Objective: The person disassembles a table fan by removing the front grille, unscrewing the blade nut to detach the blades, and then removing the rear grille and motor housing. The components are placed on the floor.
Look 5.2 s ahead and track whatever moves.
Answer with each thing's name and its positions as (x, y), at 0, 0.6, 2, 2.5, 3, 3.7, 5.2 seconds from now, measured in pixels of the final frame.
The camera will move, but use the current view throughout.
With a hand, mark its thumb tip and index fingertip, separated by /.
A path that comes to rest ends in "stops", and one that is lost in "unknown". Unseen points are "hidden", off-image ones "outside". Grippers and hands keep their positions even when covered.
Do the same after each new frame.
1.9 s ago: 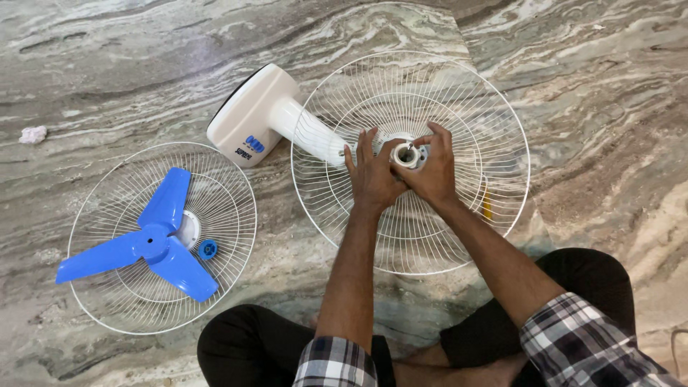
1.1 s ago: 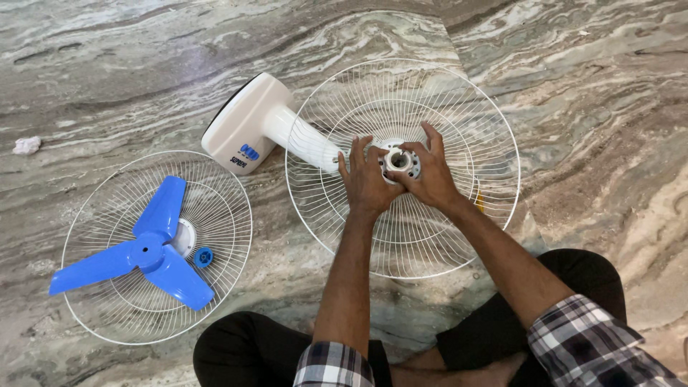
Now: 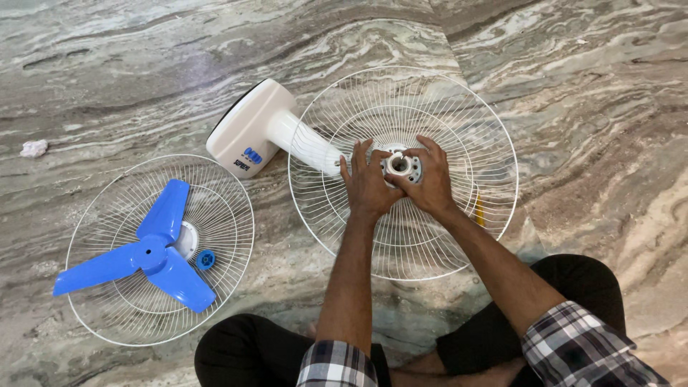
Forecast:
right hand: (389, 179)/(406, 154) (388, 186)/(410, 152) (391, 180)/(396, 148) (406, 172)/(415, 137) (410, 165)/(410, 140) (402, 180)/(409, 146) (406, 177)/(413, 146)

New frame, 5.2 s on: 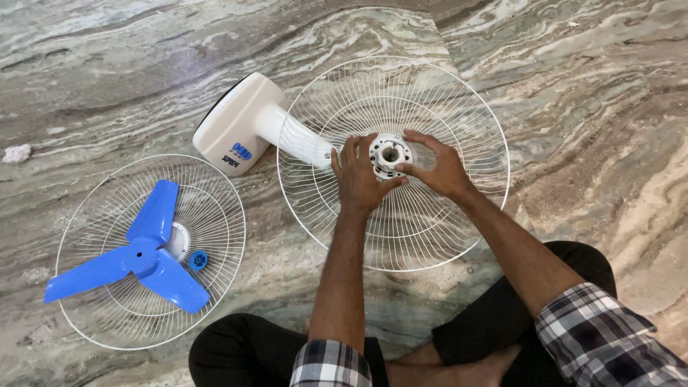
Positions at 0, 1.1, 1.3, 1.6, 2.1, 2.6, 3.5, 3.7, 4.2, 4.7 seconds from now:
left hand: (408, 184)/(373, 139) (407, 186)/(370, 146) (404, 184)/(367, 142) (404, 186)/(364, 138) (404, 204)/(366, 139) (403, 200)/(366, 140) (402, 204)/(364, 140) (395, 193)/(366, 138) (399, 202)/(363, 140) (399, 200)/(365, 138)
right hand: (398, 172)/(404, 140) (401, 165)/(403, 142) (380, 180)/(400, 147) (380, 179)/(380, 146) (383, 184)/(382, 156) (384, 191)/(393, 175) (370, 187)/(385, 152) (376, 204)/(392, 170) (394, 176)/(404, 146) (376, 195)/(387, 161)

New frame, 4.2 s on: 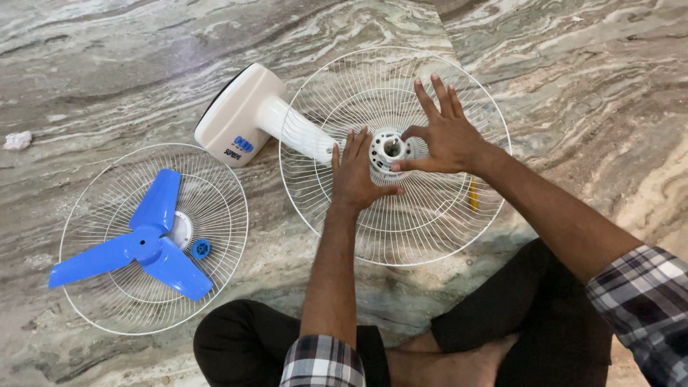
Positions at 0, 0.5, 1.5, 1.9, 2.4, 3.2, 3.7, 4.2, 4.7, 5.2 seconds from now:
white plastic lock nut: (392, 148) (390, 148) (388, 149) (391, 144) (385, 148) (391, 150) (405, 142) (414, 167) (401, 185) (361, 187)
left hand: (402, 196)/(367, 133) (401, 194)/(368, 131) (404, 194)/(370, 132) (404, 194)/(367, 132) (404, 195)/(371, 134) (407, 199)/(369, 134) (407, 198)/(371, 136) (406, 196)/(372, 155) (406, 201)/(398, 168) (379, 195)/(353, 167)
right hand: (397, 170)/(408, 139) (379, 188)/(391, 154) (373, 177)/(390, 161) (403, 162)/(416, 148) (368, 166)/(384, 152) (386, 173)/(394, 138) (400, 161)/(409, 127) (415, 169)/(415, 156) (405, 182)/(398, 178) (394, 182)/(404, 158)

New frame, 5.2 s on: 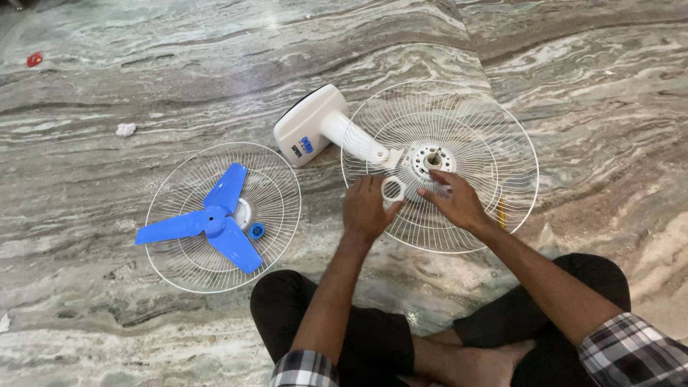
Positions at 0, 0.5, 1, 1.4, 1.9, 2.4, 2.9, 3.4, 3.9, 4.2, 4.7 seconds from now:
white plastic lock nut: (392, 189) (278, 192) (262, 210) stops
white wire rear grille: (434, 162) (434, 162) (434, 162) (434, 162) (422, 157) (426, 140) (357, 117) (164, 168) (166, 221) (183, 212) (199, 205)
left hand: (406, 204)/(384, 176) (294, 201)/(265, 181) (281, 214)/(243, 202) (323, 191)/(295, 179) (357, 163)/(348, 167) (347, 157)/(343, 158) (262, 166)/(272, 158) (130, 266)/(140, 257) (149, 314)/(156, 306) (171, 290)/(177, 288) (203, 250)/(212, 257)
right hand: (421, 194)/(432, 173) (411, 229)/(429, 179) (412, 228)/(427, 176) (431, 212)/(445, 176) (516, 176)/(507, 182) (524, 154)/(514, 159) (506, 120)/(490, 122) (482, 167)/(472, 166) (475, 173)/(467, 173) (476, 174)/(468, 174) (466, 176)/(461, 178)

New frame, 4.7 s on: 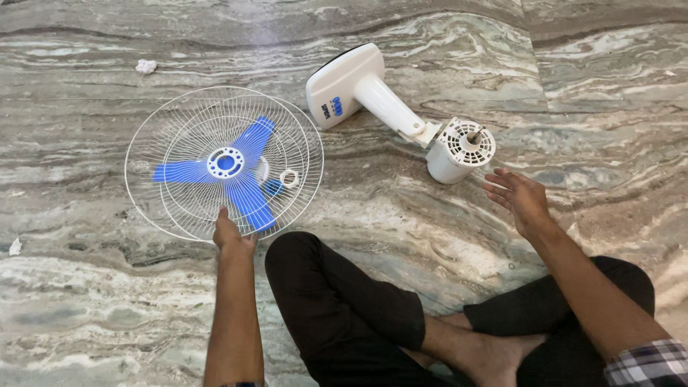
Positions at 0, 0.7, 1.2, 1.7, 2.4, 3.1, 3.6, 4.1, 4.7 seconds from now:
white fan base with motor: (384, 105) (387, 107) (387, 107) (397, 112) (397, 105) (394, 109) (394, 108) (396, 104) (397, 102)
yellow screwdriver: (533, 202) (533, 202) (533, 202) (533, 202) (529, 200) (515, 161) (507, 143) (490, 145) (483, 143)
left hand: (223, 209)/(229, 216) (330, 173)/(326, 182) (420, 207)/(398, 212) (421, 209)/(401, 212) (453, 214)/(422, 193) (456, 206)/(423, 172) (474, 184)/(452, 144) (473, 180)/(457, 142) (474, 179)/(462, 145)
right hand: (506, 172)/(498, 172) (460, 176)/(498, 132) (449, 182)/(486, 133) (442, 202)/(488, 155) (516, 211)/(536, 199) (517, 178)/(511, 171) (495, 154)/(500, 146) (483, 154)/(492, 149) (479, 150)/(491, 148)

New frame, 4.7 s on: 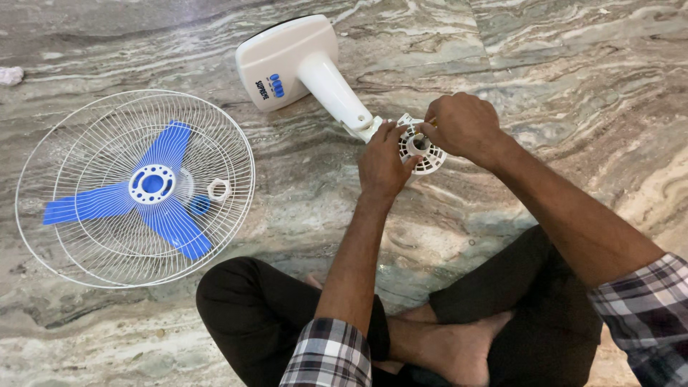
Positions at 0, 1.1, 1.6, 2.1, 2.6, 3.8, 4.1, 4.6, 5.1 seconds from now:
left hand: (420, 161)/(403, 127) (421, 162)/(411, 133) (421, 162)/(408, 135) (422, 161)/(399, 117) (421, 159)/(399, 118) (405, 146)/(410, 132) stops
right hand: (421, 131)/(432, 127) (421, 132)/(447, 128) (418, 130)/(448, 127) (417, 124)/(439, 116) (415, 130)/(446, 123) (424, 132)/(419, 117) (417, 137)/(422, 121) (428, 126)/(431, 117) (416, 129)/(433, 117)

